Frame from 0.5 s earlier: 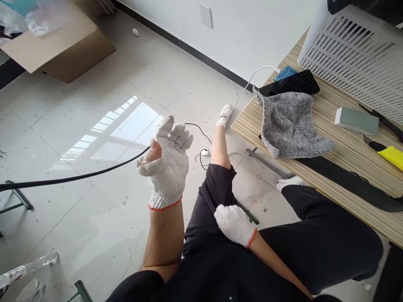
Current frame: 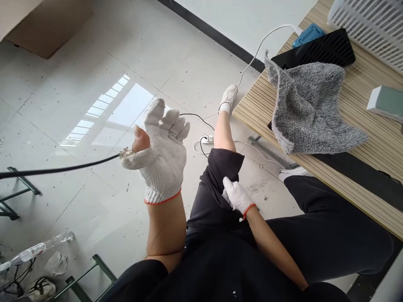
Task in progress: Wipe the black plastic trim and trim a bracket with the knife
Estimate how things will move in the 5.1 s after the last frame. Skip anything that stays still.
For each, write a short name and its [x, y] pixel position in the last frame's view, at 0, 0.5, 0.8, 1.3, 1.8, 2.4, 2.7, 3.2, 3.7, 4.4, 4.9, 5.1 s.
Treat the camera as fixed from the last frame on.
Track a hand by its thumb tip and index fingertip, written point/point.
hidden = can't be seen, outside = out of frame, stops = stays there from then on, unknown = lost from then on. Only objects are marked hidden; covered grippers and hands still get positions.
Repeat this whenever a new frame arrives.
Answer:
left hand: [94, 137]/[165, 106] [91, 132]/[166, 106] [90, 150]/[162, 104] [98, 144]/[163, 100] [87, 156]/[160, 100] [93, 147]/[159, 101] [77, 163]/[155, 102] [79, 162]/[156, 102] [78, 158]/[155, 102] [91, 130]/[156, 103] [71, 157]/[151, 104] [79, 143]/[151, 104]

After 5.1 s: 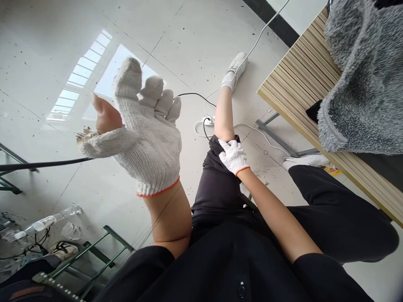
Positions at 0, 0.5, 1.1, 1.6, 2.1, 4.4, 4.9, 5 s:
grey cleaning cloth: [365, 83] [365, 83] [365, 83] [365, 83] [365, 83] outside [392, 108] [396, 111]
long black plastic trim: [382, 166] [382, 166] [382, 166] [382, 166] [382, 166] [382, 166] [395, 177] [398, 179]
left hand: [7, 131]/[140, 64] outside/[123, 66] unknown
right hand: [222, 152]/[219, 142] [241, 129]/[242, 126] [302, 220]/[297, 206] [325, 245]/[317, 227] [388, 167]/outside outside [346, 139]/[348, 119] [350, 144]/[351, 123]

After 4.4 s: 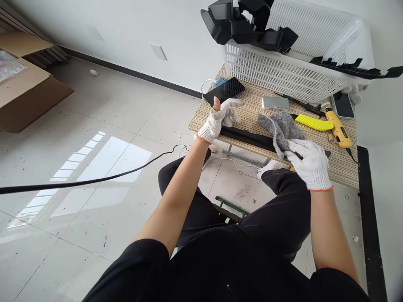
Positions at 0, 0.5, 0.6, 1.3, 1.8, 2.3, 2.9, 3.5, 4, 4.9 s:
grey cleaning cloth: [281, 131] [241, 116] [242, 116] [251, 123] [300, 138] [304, 133] [299, 133] [308, 134] [317, 153] [298, 148]
long black plastic trim: [261, 142] [277, 143] [280, 143] [294, 155] [267, 140] [271, 136] [270, 145] [268, 143] [267, 143] [265, 143]
right hand: [287, 149]/[283, 142] [235, 133]/[236, 125] [239, 134]/[238, 126] [250, 139]/[250, 131] [307, 153]/[316, 135] [302, 146]/[320, 128] [317, 138]/[315, 144] [335, 141]/[330, 143] [337, 156]/[355, 144] [297, 146]/[297, 151]

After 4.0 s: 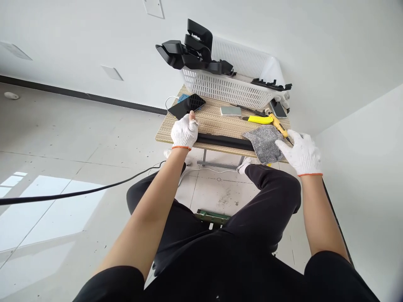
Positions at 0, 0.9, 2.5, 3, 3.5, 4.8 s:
grey cleaning cloth: [266, 143] [255, 142] [261, 141] [259, 140] [256, 140] [216, 136]
long black plastic trim: [232, 143] [230, 144] [227, 140] [228, 139] [227, 139] [241, 137]
right hand: [277, 141]/[287, 132] [253, 141]/[255, 145] [262, 144]/[262, 134] unknown

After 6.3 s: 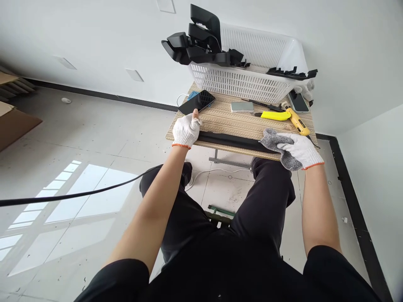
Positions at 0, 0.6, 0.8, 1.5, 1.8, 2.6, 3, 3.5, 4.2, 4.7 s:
grey cleaning cloth: hidden [219, 135] [214, 136] [279, 146] [279, 144] [244, 140] [206, 133] [265, 151] [269, 151] [276, 151]
long black plastic trim: [237, 142] [256, 143] [241, 142] [236, 142] [236, 143] [227, 140] [239, 143] [234, 143] [236, 141] [236, 141]
left hand: [196, 109]/[202, 125] [201, 112]/[203, 126] [199, 112]/[201, 128] [203, 113]/[204, 128] [203, 113]/[204, 128] [202, 115]/[204, 128] [200, 115]/[199, 127] [201, 114]/[202, 127] [155, 108]/[194, 104] [153, 108]/[190, 106]

